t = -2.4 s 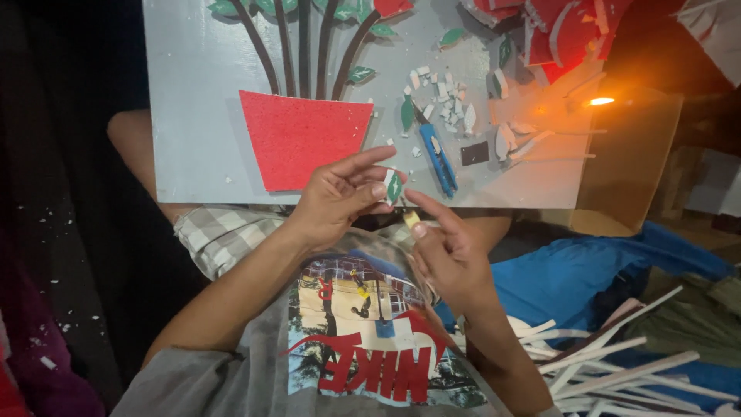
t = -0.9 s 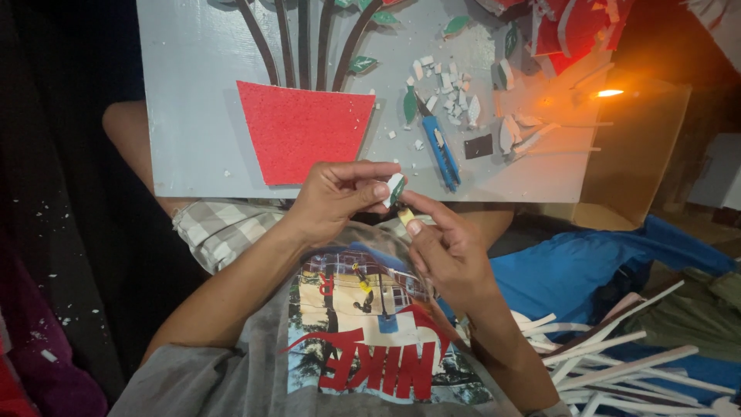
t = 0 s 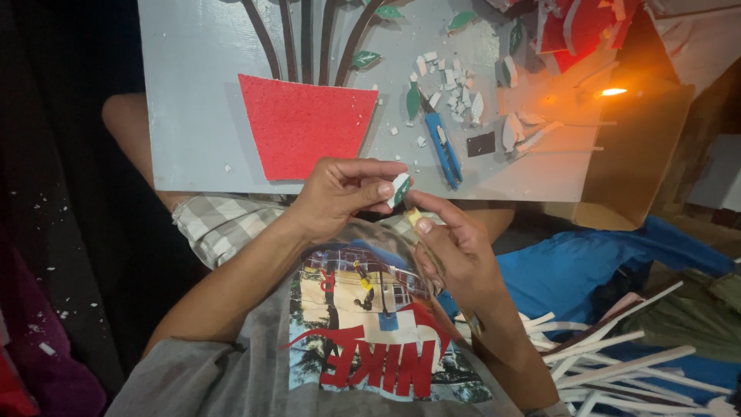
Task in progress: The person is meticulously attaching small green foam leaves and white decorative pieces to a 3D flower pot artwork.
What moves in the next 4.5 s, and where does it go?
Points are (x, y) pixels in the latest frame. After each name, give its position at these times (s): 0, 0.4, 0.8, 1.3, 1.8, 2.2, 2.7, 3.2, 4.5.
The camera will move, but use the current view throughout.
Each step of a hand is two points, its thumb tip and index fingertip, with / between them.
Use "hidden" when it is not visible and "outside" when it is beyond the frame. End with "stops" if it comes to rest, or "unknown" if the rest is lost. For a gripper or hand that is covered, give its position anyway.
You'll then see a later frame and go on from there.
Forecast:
green foam leaf: (399, 190) (400, 192) (400, 192) (401, 196) (394, 180) (386, 156) (384, 142) (376, 139) (381, 172)
wooden-handled craft knife: hidden hidden hidden (417, 221) (446, 208) (402, 171) (407, 162) (409, 160) (402, 206)
left hand: (391, 190)/(398, 166) (391, 190)/(398, 166) (390, 192)/(397, 168) (393, 194)/(401, 172) (384, 180)/(395, 155) (390, 164)/(389, 136) (385, 159)/(382, 121) (379, 153)/(371, 126) (367, 177)/(382, 149)

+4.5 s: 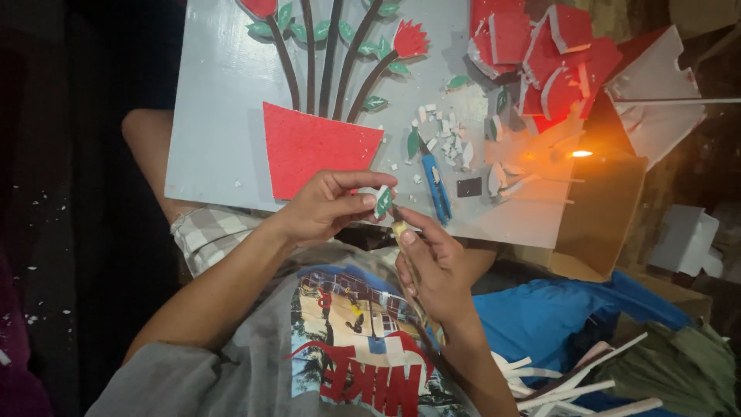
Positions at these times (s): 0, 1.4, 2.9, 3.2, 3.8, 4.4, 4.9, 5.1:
green foam leaf: (383, 202) (370, 186) (335, 80) (334, 77) (337, 79) (342, 86) stops
wooden-handled craft knife: (401, 232) (416, 211) (400, 195) stops
left hand: (371, 204)/(385, 181) (359, 190)/(371, 165) (334, 93)/(342, 80) stops
right hand: (410, 233)/(397, 209) (421, 210)/(412, 193) (398, 200)/(395, 191) stops

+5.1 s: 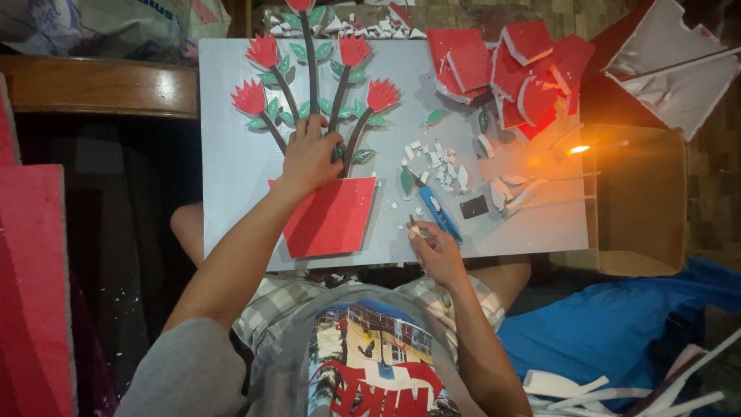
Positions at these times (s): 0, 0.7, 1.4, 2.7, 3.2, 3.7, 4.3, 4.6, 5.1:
wooden-handled craft knife: (417, 231) (417, 229) (415, 227) (504, 169) (489, 223) (443, 218) (451, 222) (466, 218) (465, 222)
blue utility cutter: (439, 212) (439, 212) (439, 212) (439, 212) (439, 212) (439, 212) (436, 199) (436, 196) (417, 191)
green foam leaf: hidden hidden hidden hidden (456, 200) (401, 202) (394, 213) (403, 220) (403, 237)
green foam leaf: hidden hidden hidden hidden hidden (432, 206) (421, 198) (415, 194) (406, 188)
left hand: (336, 162)/(336, 144) (368, 406)/(397, 401) outside (442, 211)/(431, 183) (446, 212)/(445, 193) (394, 213)/(393, 196) (386, 218)/(390, 206) (403, 224)/(408, 214) (396, 241)/(400, 229)
right hand: (413, 234)/(409, 228) (415, 236)/(410, 228) (410, 234)/(409, 224) (506, 178)/(503, 166) (476, 197)/(479, 177) (424, 214)/(426, 209) (433, 231)/(452, 203) (447, 228)/(463, 205) (446, 222)/(451, 206)

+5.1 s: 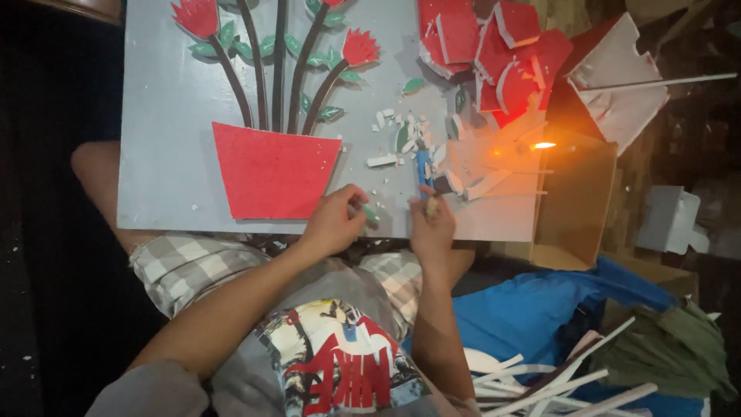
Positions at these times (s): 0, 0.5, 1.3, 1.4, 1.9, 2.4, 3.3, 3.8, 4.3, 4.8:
wooden-handled craft knife: (432, 206) (404, 178) (416, 192) (425, 200) (422, 208) (442, 191) (449, 204) stops
blue utility cutter: (424, 171) (424, 171) (424, 171) (424, 171) (424, 171) (424, 171) (428, 188) (392, 220) (396, 226) (378, 228)
green foam leaf: (369, 213) (367, 203) (369, 197) (367, 199) (369, 198) (369, 196) (368, 197) (359, 187) (363, 184) (364, 183)
green foam leaf: (381, 161) (389, 173) (396, 179) stops
left hand: (362, 216)/(367, 204) (360, 208)/(367, 196) (357, 198)/(364, 186) (360, 199)/(364, 188) (360, 198)/(369, 181) (362, 191)/(370, 179) (371, 210)/(366, 188) (351, 197)/(350, 185) (356, 195)/(351, 192) (362, 192)/(356, 184)
right hand: (413, 203)/(422, 187) (390, 182)/(400, 172) (399, 196)/(414, 179) (406, 203)/(420, 186) (413, 212)/(422, 193) (437, 203)/(444, 182) (415, 201)/(433, 183) (387, 241)/(395, 212) (403, 230)/(401, 215) (379, 240)/(386, 213)

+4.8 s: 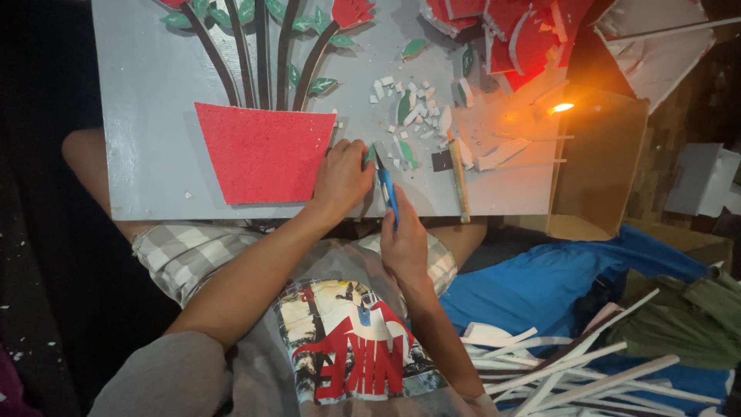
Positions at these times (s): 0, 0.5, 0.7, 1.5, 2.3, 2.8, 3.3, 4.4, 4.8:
blue utility cutter: (388, 192) (385, 185) (383, 184) (377, 178) (408, 198) (405, 185) (413, 175) (402, 174) (434, 179)
green foam leaf: (370, 154) (369, 153) hidden hidden (372, 150) (217, 73) (215, 77) (231, 75) (216, 64)
left hand: (369, 164)/(362, 156) (368, 157)/(369, 147) (369, 158)/(369, 153) (369, 156)/(370, 152) (372, 161)/(371, 140) (225, 87)/(211, 66) (221, 84)/(212, 68) (233, 83)/(223, 69) (217, 74)/(205, 64)
right hand: (389, 212)/(395, 183) (386, 211)/(391, 182) (385, 211)/(391, 180) (382, 206)/(388, 175) (402, 219)/(407, 194) (387, 194)/(401, 175) (396, 181)/(408, 164) (379, 183)/(388, 164) (404, 187)/(417, 168)

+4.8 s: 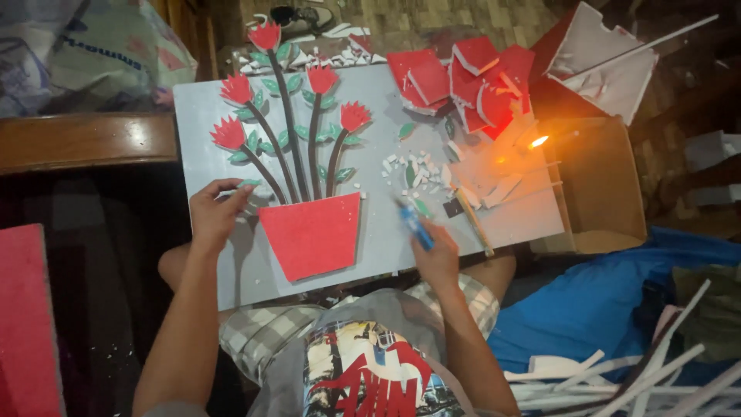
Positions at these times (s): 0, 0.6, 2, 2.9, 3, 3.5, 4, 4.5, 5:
blue utility cutter: (416, 226) (482, 151) (414, 246) (408, 244) (406, 243) (414, 250) (406, 240) (404, 236) (400, 239)
green foam leaf: (249, 183) (393, 236) hidden hidden hidden hidden (241, 192) (252, 193) (255, 194)
left hand: (250, 189)/(241, 185) (390, 244)/(390, 230) (388, 216)/(387, 216) (385, 217)/(384, 219) (385, 217)/(385, 219) (384, 218)/(384, 215) (247, 202)/(244, 185) (254, 205)/(252, 187) (258, 205)/(254, 188)
right hand: (412, 240)/(420, 222) (471, 166)/(494, 138) (417, 262)/(414, 237) (415, 264)/(412, 239) (413, 261)/(410, 236) (421, 271)/(419, 245) (400, 252)/(407, 235) (403, 247)/(408, 232) (399, 247)/(403, 231)

